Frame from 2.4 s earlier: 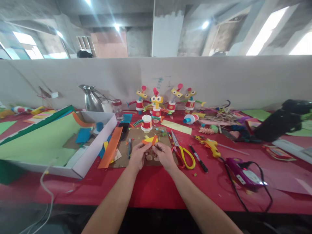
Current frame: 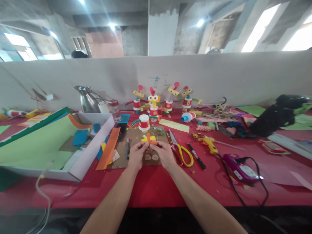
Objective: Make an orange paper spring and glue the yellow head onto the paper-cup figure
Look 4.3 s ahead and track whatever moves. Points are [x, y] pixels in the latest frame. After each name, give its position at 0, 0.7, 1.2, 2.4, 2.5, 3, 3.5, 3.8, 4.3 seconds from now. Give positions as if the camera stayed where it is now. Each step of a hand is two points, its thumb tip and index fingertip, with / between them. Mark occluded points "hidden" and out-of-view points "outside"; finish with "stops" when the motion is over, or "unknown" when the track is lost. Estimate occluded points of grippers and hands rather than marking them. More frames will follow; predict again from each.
right hand: [150, 144]/[149, 143] [149, 147]/[152, 143] [151, 144]/[150, 146] [148, 146]/[150, 148] [149, 145]/[151, 149] [149, 144]/[151, 149] [152, 142]/[154, 148] stops

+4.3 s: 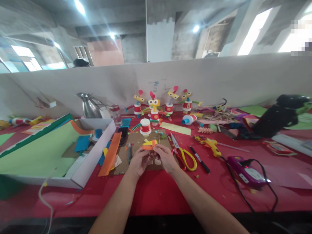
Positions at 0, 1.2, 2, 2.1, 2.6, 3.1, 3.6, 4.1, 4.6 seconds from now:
right hand: [153, 147]/[156, 153] [152, 151]/[153, 156] [152, 150]/[152, 153] [152, 149]/[153, 153] [151, 148]/[152, 151] [154, 149]/[155, 154] [150, 151]/[150, 149] stops

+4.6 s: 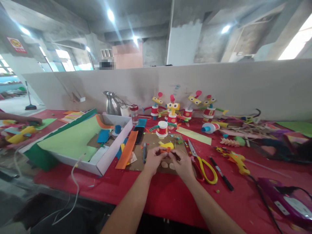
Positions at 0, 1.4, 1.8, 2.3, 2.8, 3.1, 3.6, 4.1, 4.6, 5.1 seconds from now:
left hand: [171, 153]/[168, 149] [170, 152]/[166, 150] [166, 148]/[165, 147] [169, 152]/[166, 149] [169, 153]/[166, 150] [169, 153]/[166, 150] [171, 152]/[167, 151] [168, 150]/[166, 148] [169, 150]/[168, 149] [171, 151]/[168, 151]

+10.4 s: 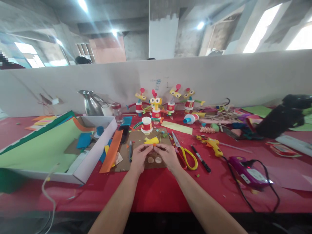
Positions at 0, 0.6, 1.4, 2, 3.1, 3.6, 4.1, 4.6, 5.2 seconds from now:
left hand: [153, 146]/[153, 146] [151, 144]/[152, 145] [154, 148]/[150, 147] [153, 146]/[151, 146] [153, 148]/[151, 148] [151, 150]/[151, 149] [152, 152]/[146, 154] [150, 148]/[149, 148] [151, 149]/[149, 150]

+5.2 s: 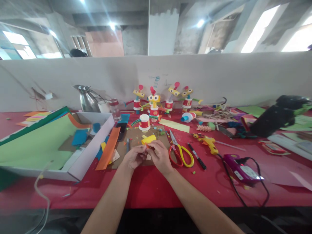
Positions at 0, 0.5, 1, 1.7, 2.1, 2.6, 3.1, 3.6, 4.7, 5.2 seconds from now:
left hand: [148, 147]/[146, 147] [148, 145]/[147, 144] [146, 146]/[146, 144] [149, 145]/[147, 144] [153, 149]/[152, 150] [155, 152]/[153, 152] [150, 149]/[150, 149] [147, 144]/[146, 144] stops
right hand: [148, 148]/[146, 146] [158, 144]/[157, 138] [250, 162]/[249, 163] [203, 144]/[206, 141] [150, 152]/[149, 147] [156, 151]/[151, 150] [154, 152]/[151, 144] [154, 143]/[156, 129] [210, 145]/[213, 151] unknown

